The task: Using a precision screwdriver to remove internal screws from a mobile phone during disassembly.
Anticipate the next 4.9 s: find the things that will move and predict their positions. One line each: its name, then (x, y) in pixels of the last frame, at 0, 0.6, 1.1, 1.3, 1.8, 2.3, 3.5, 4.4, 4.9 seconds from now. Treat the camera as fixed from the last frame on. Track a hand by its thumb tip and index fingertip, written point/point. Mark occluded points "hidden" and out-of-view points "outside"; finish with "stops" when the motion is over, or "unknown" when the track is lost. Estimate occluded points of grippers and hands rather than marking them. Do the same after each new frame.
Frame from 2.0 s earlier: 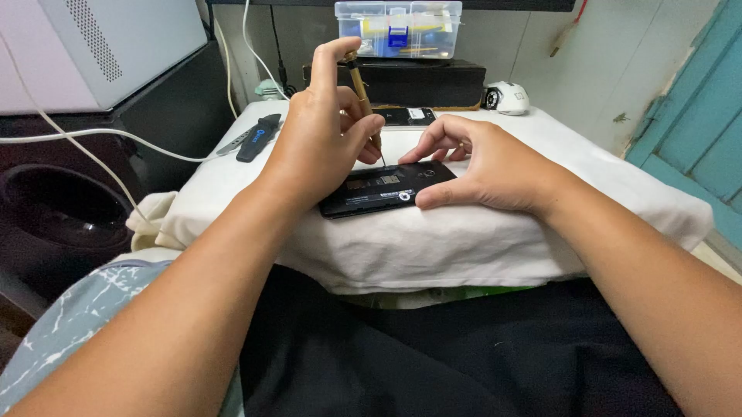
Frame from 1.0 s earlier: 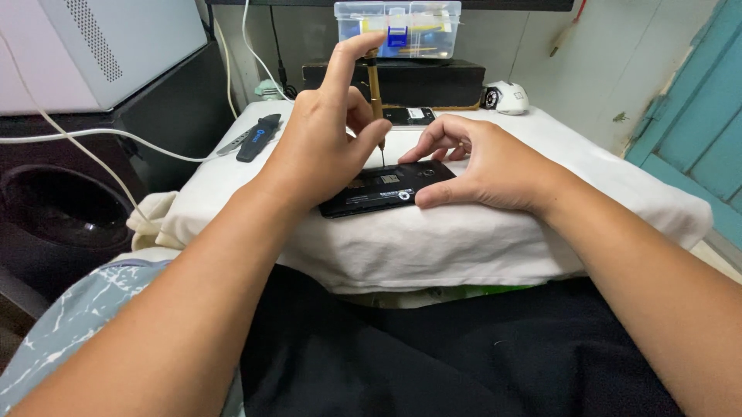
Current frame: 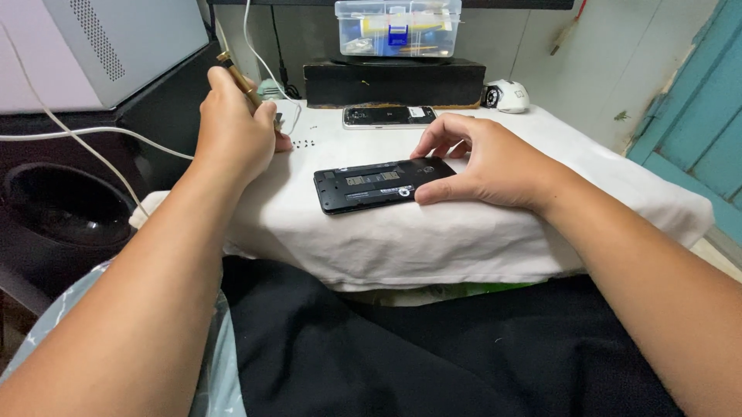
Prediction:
gold precision screwdriver: (254, 98) (344, 93) (369, 107) (375, 104) (395, 104) (391, 102) (257, 90) (221, 68) (233, 58)
black phone with exposed back: (385, 184) (385, 184) (386, 185) (387, 184) (386, 185) (387, 184) (385, 182) (487, 104) (421, 153)
left hand: (266, 101)/(249, 93) (358, 113)/(321, 42) (384, 126)/(361, 56) (388, 126)/(372, 53) (403, 121)/(409, 48) (395, 110)/(401, 43) (266, 88)/(251, 84) (231, 61)/(212, 57) (251, 64)/(232, 54)
right hand: (418, 201)/(421, 161) (418, 199)/(421, 155) (416, 200)/(420, 160) (416, 199)/(420, 159) (416, 197)/(421, 159) (416, 198)/(420, 157) (417, 201)/(418, 154) (524, 75)/(537, 64) (371, 128)/(359, 120)

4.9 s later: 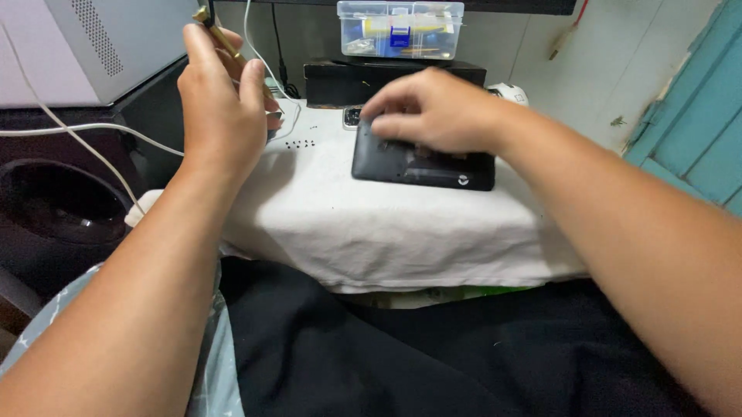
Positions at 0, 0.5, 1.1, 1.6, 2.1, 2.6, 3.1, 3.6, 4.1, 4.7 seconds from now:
gold precision screwdriver: (236, 56) (308, 93) (323, 92) (344, 94) (354, 98) (350, 100) (347, 100) (278, 86) (276, 79) (339, 103)
black phone with exposed back: (423, 155) (423, 173) (425, 166) (424, 170) stops
left hand: (254, 62)/(236, 51) (320, 97)/(285, 38) (335, 98)/(301, 38) (351, 108)/(342, 37) (347, 105)/(360, 36) (352, 105)/(352, 37) (353, 117)/(349, 38) (285, 91)/(275, 79) (289, 79)/(271, 76) (349, 113)/(320, 49)
right hand: (374, 129)/(362, 120) (436, 191)/(425, 149) (435, 196)/(440, 139) (435, 195)/(442, 145) (437, 194)/(440, 152) (437, 194)/(442, 153) stops

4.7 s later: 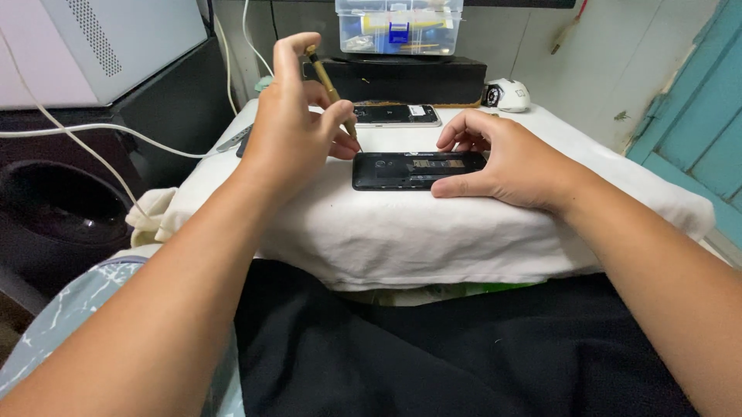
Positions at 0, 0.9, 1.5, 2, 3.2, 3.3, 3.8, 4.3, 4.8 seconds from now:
gold precision screwdriver: (336, 101) (355, 98) (356, 96) (353, 96) (341, 95) (345, 96) (352, 97) (347, 98) (348, 90)
left hand: (346, 110)/(317, 46) (367, 115)/(363, 42) (361, 108)/(364, 35) (355, 112)/(359, 37) (354, 113)/(334, 29) (357, 119)/(343, 36) (350, 113)/(356, 37) (355, 114)/(346, 38) (358, 112)/(345, 28)

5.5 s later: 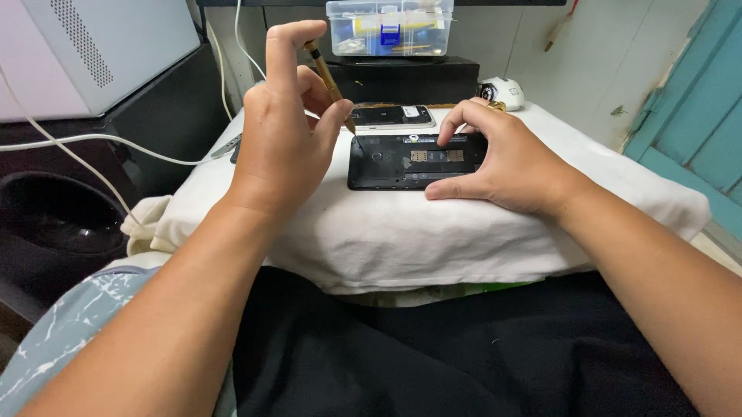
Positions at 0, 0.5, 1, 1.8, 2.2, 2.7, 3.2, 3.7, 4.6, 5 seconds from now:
gold precision screwdriver: (336, 97) (336, 96) (344, 95) (340, 95) (340, 95) (345, 94) (339, 96) (338, 107) (343, 113) (342, 112)
left hand: (342, 109)/(320, 35) (341, 112)/(321, 36) (348, 112)/(339, 29) (346, 110)/(329, 30) (345, 110)/(327, 29) (343, 104)/(338, 24) (349, 109)/(330, 32) (344, 114)/(333, 43) (344, 127)/(354, 48) (334, 117)/(347, 47)

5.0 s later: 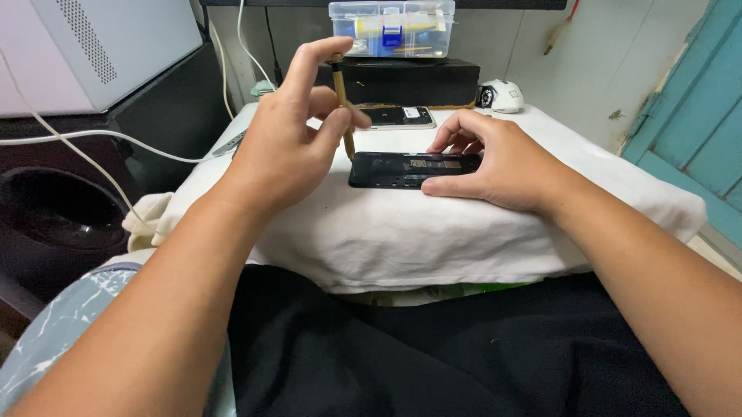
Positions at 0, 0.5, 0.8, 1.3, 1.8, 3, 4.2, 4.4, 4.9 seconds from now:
gold precision screwdriver: (344, 111) (342, 111) (339, 110) (265, 93) (246, 79) (275, 79) (344, 100) stops
black phone with exposed back: (417, 170) (419, 169) (418, 170) (418, 170) (419, 167) (426, 148) (414, 181) stops
left hand: (336, 116)/(350, 46) (346, 118)/(348, 47) (344, 132)/(342, 50) (273, 90)/(260, 86) (260, 73)/(241, 75) (287, 77)/(266, 48) (344, 108)/(345, 41) (354, 111)/(348, 42) (354, 110)/(348, 42)
right hand: (427, 190)/(435, 155) (428, 189)/(435, 156) (428, 189)/(436, 155) (427, 188)/(435, 156) (421, 185)/(426, 145) (435, 140)/(421, 116) (417, 164)/(404, 162) stops

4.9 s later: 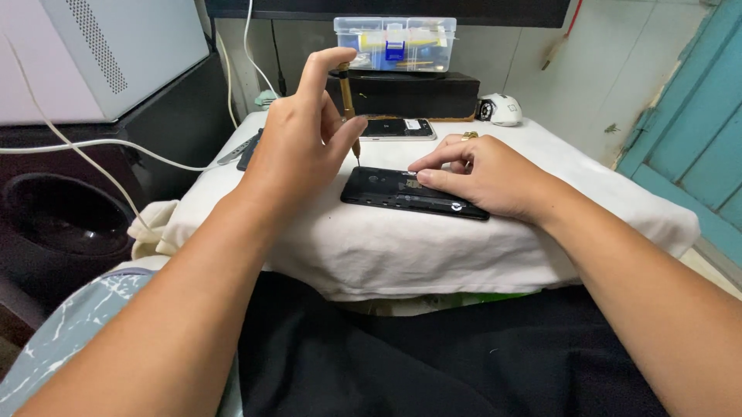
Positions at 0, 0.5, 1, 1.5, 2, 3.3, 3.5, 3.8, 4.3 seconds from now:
gold precision screwdriver: (350, 114) (346, 114) (342, 113) (375, 115) (382, 116) (382, 117) (382, 117) (342, 102) (268, 106)
left hand: (358, 124)/(354, 59) (353, 126)/(346, 59) (351, 124)/(338, 55) (384, 123)/(365, 60) (389, 128)/(383, 61) (376, 129)/(381, 54) (385, 135)/(381, 55) (355, 112)/(317, 38) (273, 110)/(263, 101)
right hand: (420, 177)/(407, 174) (420, 176)/(407, 174) (420, 176)/(407, 174) (414, 213)/(401, 174) (413, 213)/(399, 174) (414, 213)/(398, 175) stops

